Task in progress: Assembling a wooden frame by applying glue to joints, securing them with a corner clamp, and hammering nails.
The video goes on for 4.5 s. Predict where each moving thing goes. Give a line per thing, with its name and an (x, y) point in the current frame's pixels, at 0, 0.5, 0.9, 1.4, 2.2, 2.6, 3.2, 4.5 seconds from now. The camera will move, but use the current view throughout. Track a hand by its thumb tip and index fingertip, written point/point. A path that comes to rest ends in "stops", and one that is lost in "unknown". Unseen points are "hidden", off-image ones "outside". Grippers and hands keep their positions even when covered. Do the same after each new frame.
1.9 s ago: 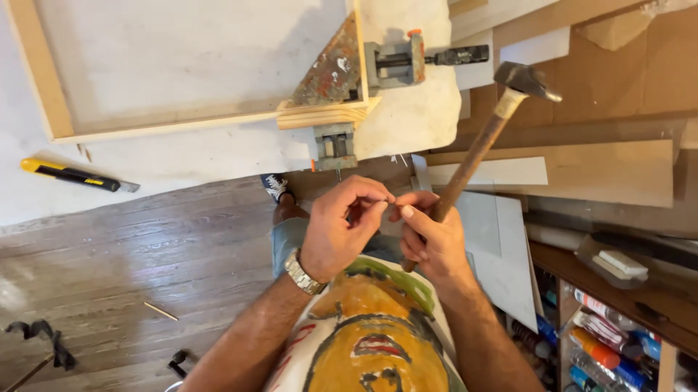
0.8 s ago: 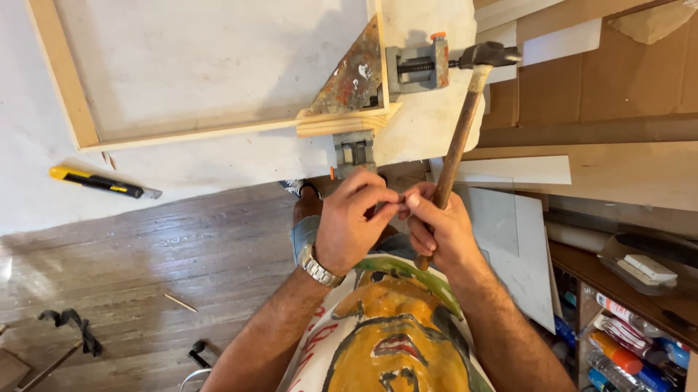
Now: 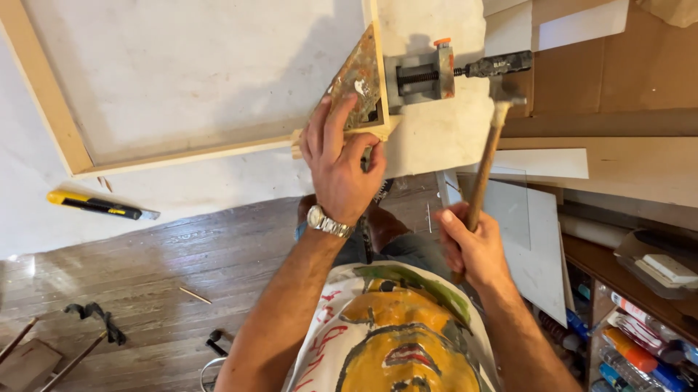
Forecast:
wooden-handled hammer: (484, 169) (498, 229) (493, 232) (510, 228) (422, 180) (416, 175) (443, 199) (525, 207)
small nail: (393, 178) (383, 125) (382, 122) (381, 124) (381, 125) (379, 122) hidden hidden
left hand: (376, 143)/(375, 149) (372, 121)/(377, 130) (370, 121)/(378, 127) (369, 123)/(377, 129) (372, 131)/(376, 128) (372, 129)/(373, 135) (316, 138)/(291, 134) (397, 100)/(431, 33)
right hand: (445, 214)/(438, 220) (469, 256)/(474, 275) (468, 260)/(471, 275) (489, 252)/(481, 255) (430, 242)/(444, 202) (427, 238)/(441, 199) (450, 262)/(461, 225) (501, 266)/(506, 244)

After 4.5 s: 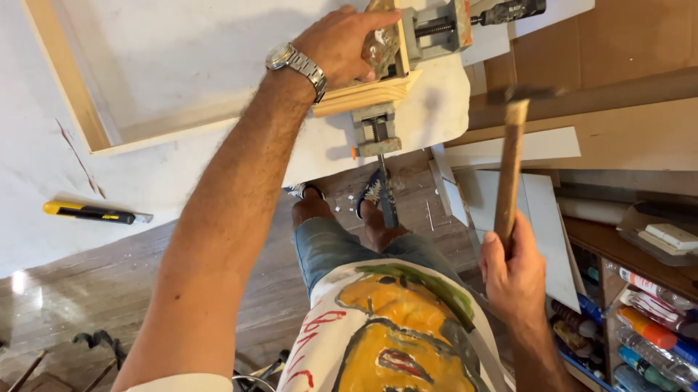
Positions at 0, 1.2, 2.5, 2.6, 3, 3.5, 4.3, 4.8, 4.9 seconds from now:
wooden-handled hammer: (509, 169) (434, 124) (474, 153) (474, 151) (477, 142) (475, 134) (474, 126) (488, 126) (470, 124)
left hand: (374, 78)/(399, 8) (374, 83)/(401, 12) (425, 71)/(368, 24) (423, 72)/(367, 23) (416, 75)/(368, 24) (430, 83)/(368, 23) (412, 88)/(370, 22) stops
right hand: (492, 230)/(495, 209) (452, 200)/(458, 157) (487, 227)/(496, 190) (487, 225)/(497, 187) (490, 216)/(499, 179) (487, 212)/(497, 175) (484, 204)/(497, 166) (488, 215)/(507, 179) (471, 208)/(483, 170)

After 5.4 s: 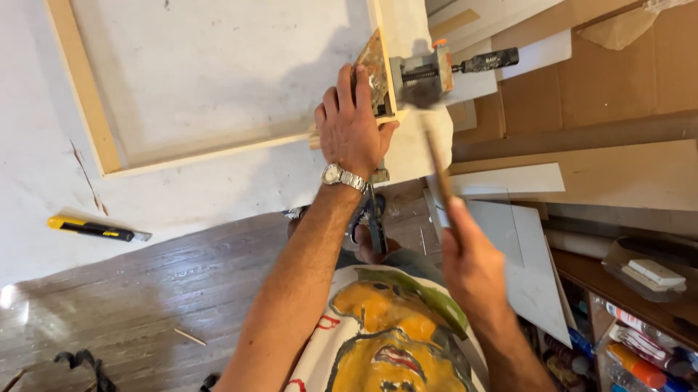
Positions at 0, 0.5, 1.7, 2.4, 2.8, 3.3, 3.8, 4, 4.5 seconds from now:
wooden-handled hammer: (436, 161) (492, 168) (459, 172) (155, 216) outside (7, 216) hidden hidden hidden
rectangular wooden frame: (224, 60) (224, 60) (224, 60) (224, 60) (224, 60) (224, 60) (224, 60) (224, 60) (246, 68)
paint-stained trapezoid wood piece: (373, 69) (373, 69) (373, 69) (373, 69) (373, 69) (373, 69) (373, 69) (373, 69) (377, 87)
small mitered pine block: (314, 142) (314, 142) (314, 142) (314, 142) (314, 142) (314, 142) (314, 142) (314, 142) (351, 127)
left hand: (398, 126)/(359, 68) (397, 125)/(360, 69) (399, 132)/(357, 69) (173, 199)/(163, 198) (11, 222)/outside (31, 214)/(24, 224) (381, 226)/(371, 216) (406, 208)/(381, 206) (404, 218)/(402, 203)
right hand: (446, 237)/(453, 203) (472, 243)/(480, 219) (459, 241)/(477, 211) (383, 184)/(390, 154) (428, 212)/(441, 217) (455, 203)/(475, 230) (471, 86)/(474, 72) (466, 94)/(491, 88) (479, 80)/(486, 75)

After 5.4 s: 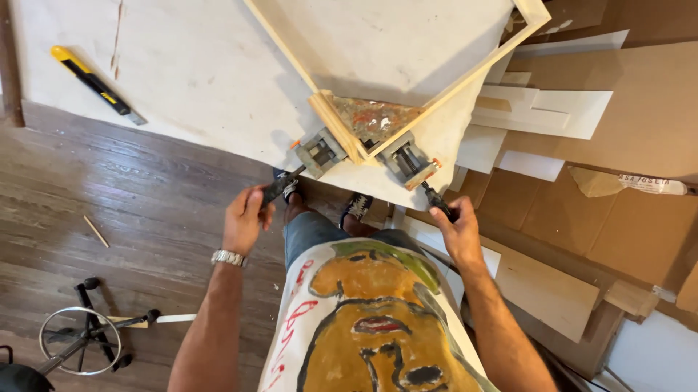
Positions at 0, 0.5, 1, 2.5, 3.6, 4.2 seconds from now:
rectangular wooden frame: (387, 27) (373, 11) (371, 7) outside (347, 1) outside
gray metal corner clamp: (369, 144) (364, 146) (364, 142) (363, 129) stops
paint-stained trapezoid wood piece: (371, 118) (369, 119) (367, 32) stops
small mitered pine block: (337, 128) (334, 127) (332, 125) (332, 125) (305, 112) (235, 105)
left hand: (254, 191)/(267, 193) (252, 178)/(255, 188) (346, 163)/(318, 126) (252, 42)/(266, 58) (285, 60)/(278, 36) (230, 63)/(224, 23)
right hand: (436, 208)/(445, 210) (430, 203)/(453, 195) (379, 165)/(414, 131) (460, 59)/(476, 70) (440, 41)/(460, 51) (433, 29)/(451, 46)

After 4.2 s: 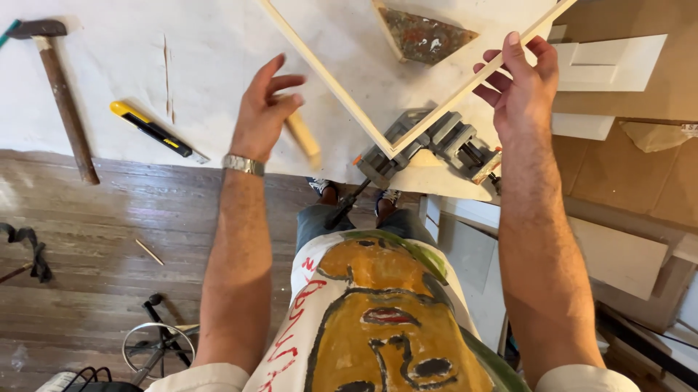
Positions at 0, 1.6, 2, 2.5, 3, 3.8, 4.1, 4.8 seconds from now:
rectangular wooden frame: (409, 22) outside outside (392, 7) outside stops
small mitered pine block: (302, 136) (281, 119) stops
yellow and black utility knife: (154, 130) (154, 130) (154, 130) (154, 130) (157, 126) (402, 212) (420, 231) (492, 233)
left hand: (296, 99)/(283, 58) outside (244, 6)/(251, 0) (259, 74)/(246, 67) (162, 136)/(149, 133) (356, 202)/(355, 202) (379, 211)/(368, 206) (374, 160)/(363, 159)
right hand: (513, 34)/(524, 42) (434, 84)/(466, 46) (515, 37)/(526, 28) outside (499, 145)/(493, 149) (403, 217)/(400, 201) (389, 219)/(395, 208) (473, 212)/(471, 204)

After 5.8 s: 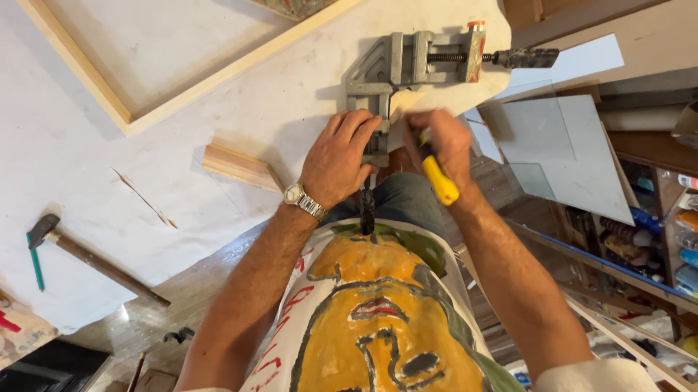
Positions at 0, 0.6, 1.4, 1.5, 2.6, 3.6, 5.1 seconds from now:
yellow and black utility knife: (432, 166) (419, 165) (421, 155) (440, 140) (452, 153) (264, 211) (68, 194)
left hand: (374, 170)/(380, 120) (375, 172)/(378, 121) (375, 172)/(378, 121) (375, 172)/(378, 121) (372, 173)/(377, 122) (100, 290)/(128, 299) (45, 183)/(32, 157)
right hand: (409, 128)/(415, 123) (395, 130)/(403, 124) (397, 119)/(405, 112) (407, 113)/(414, 106) (414, 122)/(423, 111) (270, 266)/(288, 245) (258, 200)/(250, 182)

